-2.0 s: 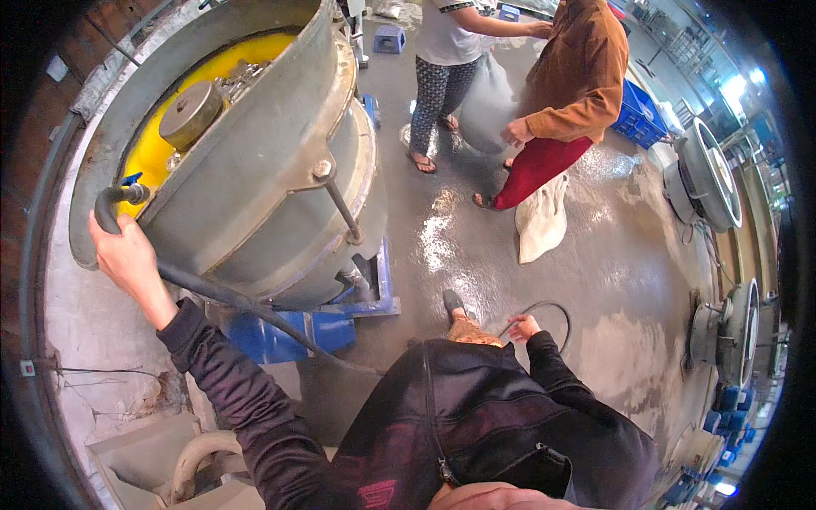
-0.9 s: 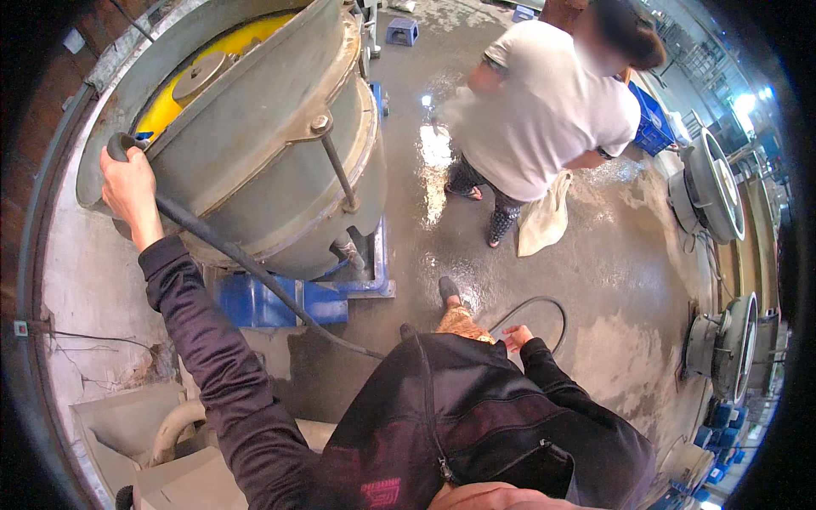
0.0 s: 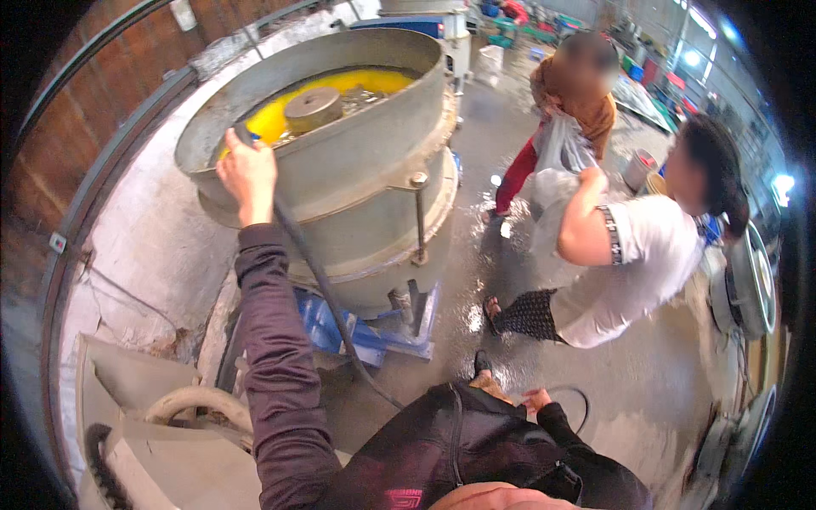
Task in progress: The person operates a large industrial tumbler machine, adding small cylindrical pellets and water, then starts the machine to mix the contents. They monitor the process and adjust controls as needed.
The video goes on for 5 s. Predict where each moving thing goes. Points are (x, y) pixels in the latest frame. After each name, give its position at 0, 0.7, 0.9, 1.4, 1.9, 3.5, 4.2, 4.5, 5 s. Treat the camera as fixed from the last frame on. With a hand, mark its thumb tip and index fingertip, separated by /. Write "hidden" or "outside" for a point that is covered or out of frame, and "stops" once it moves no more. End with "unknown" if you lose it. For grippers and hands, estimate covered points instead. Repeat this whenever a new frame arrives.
black water hose with blue valve: (283, 219) (287, 224) (290, 222) (295, 226) (292, 228) (296, 228) (265, 203) (254, 209) (258, 211)
left hand: (256, 141)/(226, 131) (256, 141)/(229, 130) (259, 141)/(230, 128) (275, 145)/(236, 127) (268, 150)/(229, 138) (264, 148)/(233, 132) (247, 133)/(221, 123) (234, 131)/(210, 121) (236, 141)/(210, 130)
right hand: (525, 396)/(522, 394) (521, 395)/(516, 391) (521, 396)/(515, 390) (521, 393)/(515, 388) (518, 392)/(512, 387) (517, 393)/(511, 390) (512, 392)/(507, 388) (519, 416)/(519, 410) (527, 410)/(522, 407)

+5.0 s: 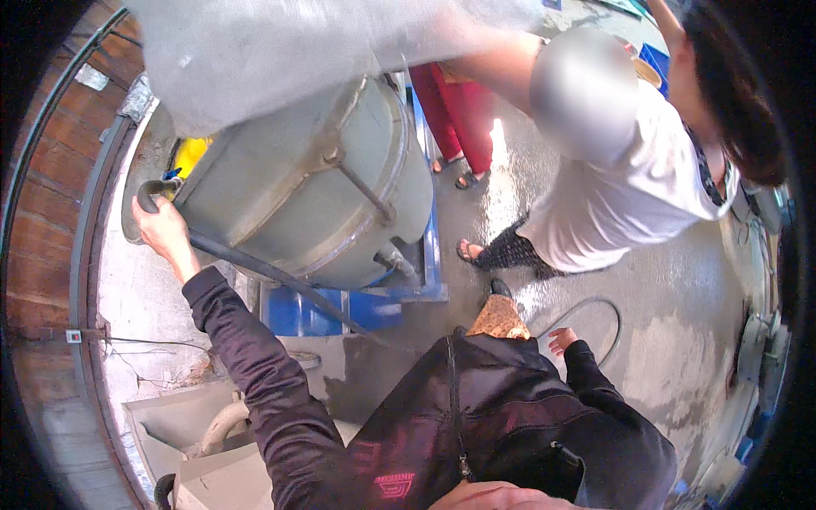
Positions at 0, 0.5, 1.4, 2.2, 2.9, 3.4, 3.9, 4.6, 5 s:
black water hose with blue valve: (207, 245) (202, 258) (151, 214) (151, 222) (148, 215) (150, 224) (149, 218) stops
small white cylindrical pellets: (274, 75) (274, 75) (274, 75) (274, 75) (274, 75) (320, 167) (307, 162) (258, 152) (320, 165)
left hand: (156, 196)/(133, 197) (153, 214)/(131, 208) (163, 228)/(136, 220) (173, 231)/(141, 225) (169, 230)/(139, 223) (171, 230)/(142, 229) (168, 226)/(137, 225) stops
right hand: (552, 339)/(547, 335) (536, 273)/(531, 272) (576, 244)/(570, 251) (367, 22)/(331, 28) (313, 66)/(307, 71) (264, 87)/(250, 88) (308, 95)/(317, 100) (309, 105)/(317, 83) (321, 94)/(298, 85)

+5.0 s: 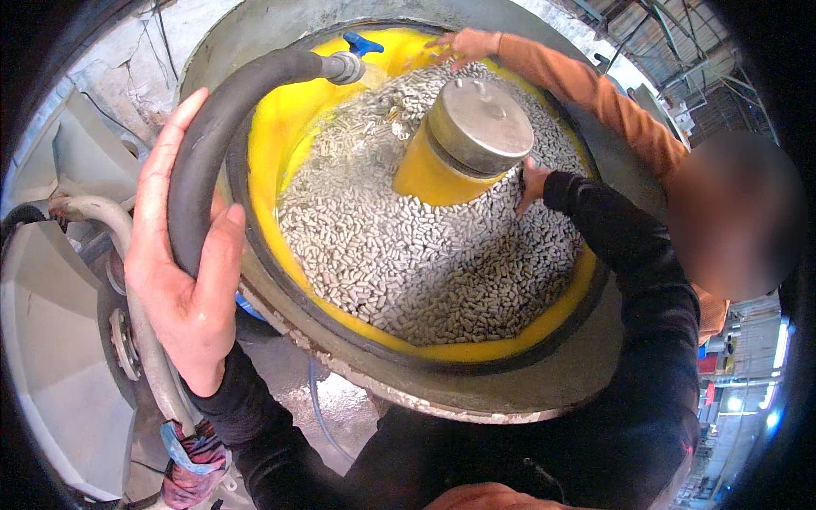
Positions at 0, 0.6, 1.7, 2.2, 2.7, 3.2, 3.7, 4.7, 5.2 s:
black water hose with blue valve: (214, 125) (227, 97) (179, 144) (195, 116) (185, 154) (182, 151) (220, 98) (202, 122) (205, 131)
small white cylindrical pellets: (427, 249) (441, 241) (496, 249) (445, 246) (431, 250) (437, 254) (431, 267) (442, 242) (442, 242)
left hand: (220, 210)/(185, 105) (215, 213)/(172, 115) (215, 205)/(154, 126) (206, 212)/(151, 127) (213, 214)/(184, 103) (218, 202)/(190, 101) (214, 201)/(155, 123) (215, 209)/(172, 111) (218, 217)/(189, 107)
right hand: (518, 211)/(524, 171) (424, 289)/(411, 263) (448, 81)/(428, 74) (511, 99)/(514, 92) (513, 174)/(517, 168) (473, 239)/(472, 246) (351, 218)/(337, 219) (472, 133)/(447, 113) (468, 122)/(465, 102)

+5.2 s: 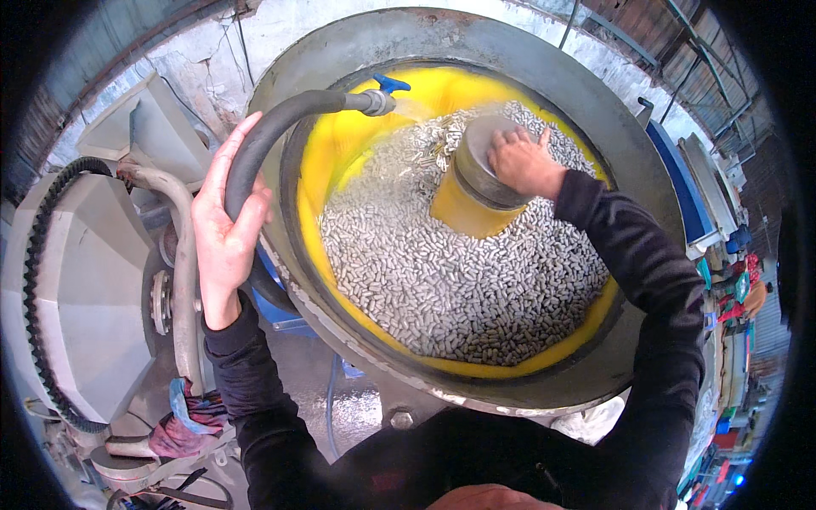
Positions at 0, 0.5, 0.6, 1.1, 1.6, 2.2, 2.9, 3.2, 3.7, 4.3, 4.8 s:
black water hose with blue valve: (261, 138) (270, 119) (260, 120) (327, 156) (347, 192) (355, 208) (343, 180) (310, 141) (294, 124) (279, 110) (288, 193)
left hand: (261, 196)/(252, 120) (269, 190)/(241, 119) (264, 212)/(220, 133) (342, 235)/(278, 152) (353, 238)/(314, 190) (363, 272)/(323, 212) (336, 232)/(304, 188) (276, 185)/(254, 146) (347, 111)/(323, 84) (231, 138)/(223, 119) (292, 264)/(243, 207)
right hand: (493, 157)/(493, 138) (665, 301)/(652, 269) (692, 332)/(685, 300) (706, 371)/(720, 337) (574, 208)/(562, 171) (563, 196)/(549, 189) (708, 281)/(695, 239) (711, 391)/(714, 364) (520, 450)/(522, 446) (502, 483)/(503, 478) (528, 420)/(526, 419)

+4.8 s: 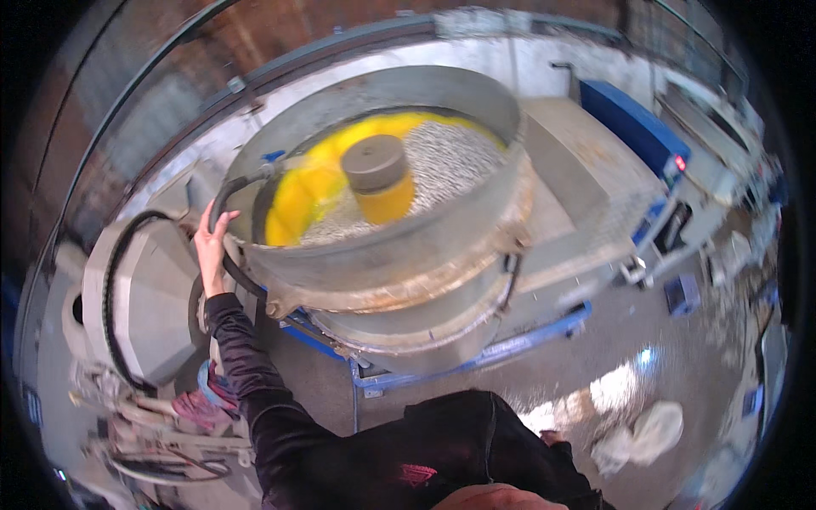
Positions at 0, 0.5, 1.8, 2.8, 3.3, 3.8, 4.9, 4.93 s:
black water hose with blue valve: (224, 194) (212, 248) (271, 318) (256, 185) (228, 323) hidden (282, 217) (283, 219)
left hand: (223, 216)/(214, 202) (209, 267)/(198, 250) (253, 198)/(238, 198) (244, 193)/(239, 187) (192, 201)/(183, 187) unknown
right hand: (542, 432)/(540, 431) (584, 366)/(579, 368) (577, 339)/(571, 339) (572, 332)/(567, 333) (569, 337)/(565, 338) (559, 344)/(554, 343) (638, 299)/(648, 296) (645, 286)/(655, 283)

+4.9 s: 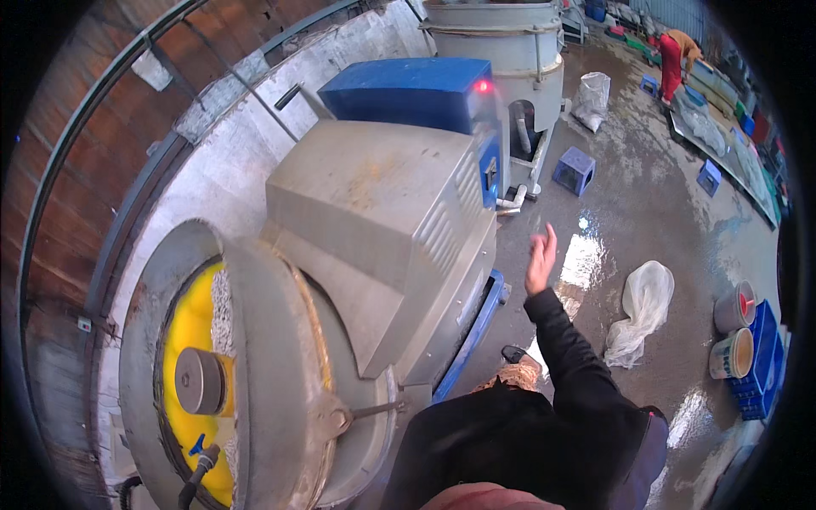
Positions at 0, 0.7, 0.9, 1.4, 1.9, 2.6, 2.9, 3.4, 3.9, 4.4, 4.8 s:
right hand: (536, 243)/(545, 228) (484, 147)/(488, 119) (480, 134)/(490, 111) (479, 128)/(487, 110) (468, 129)/(469, 123) (466, 126)/(469, 124) (466, 126)/(469, 124) (469, 126)/(476, 117) (477, 124)/(478, 116) (478, 123)/(475, 120) (470, 125)/(473, 124)

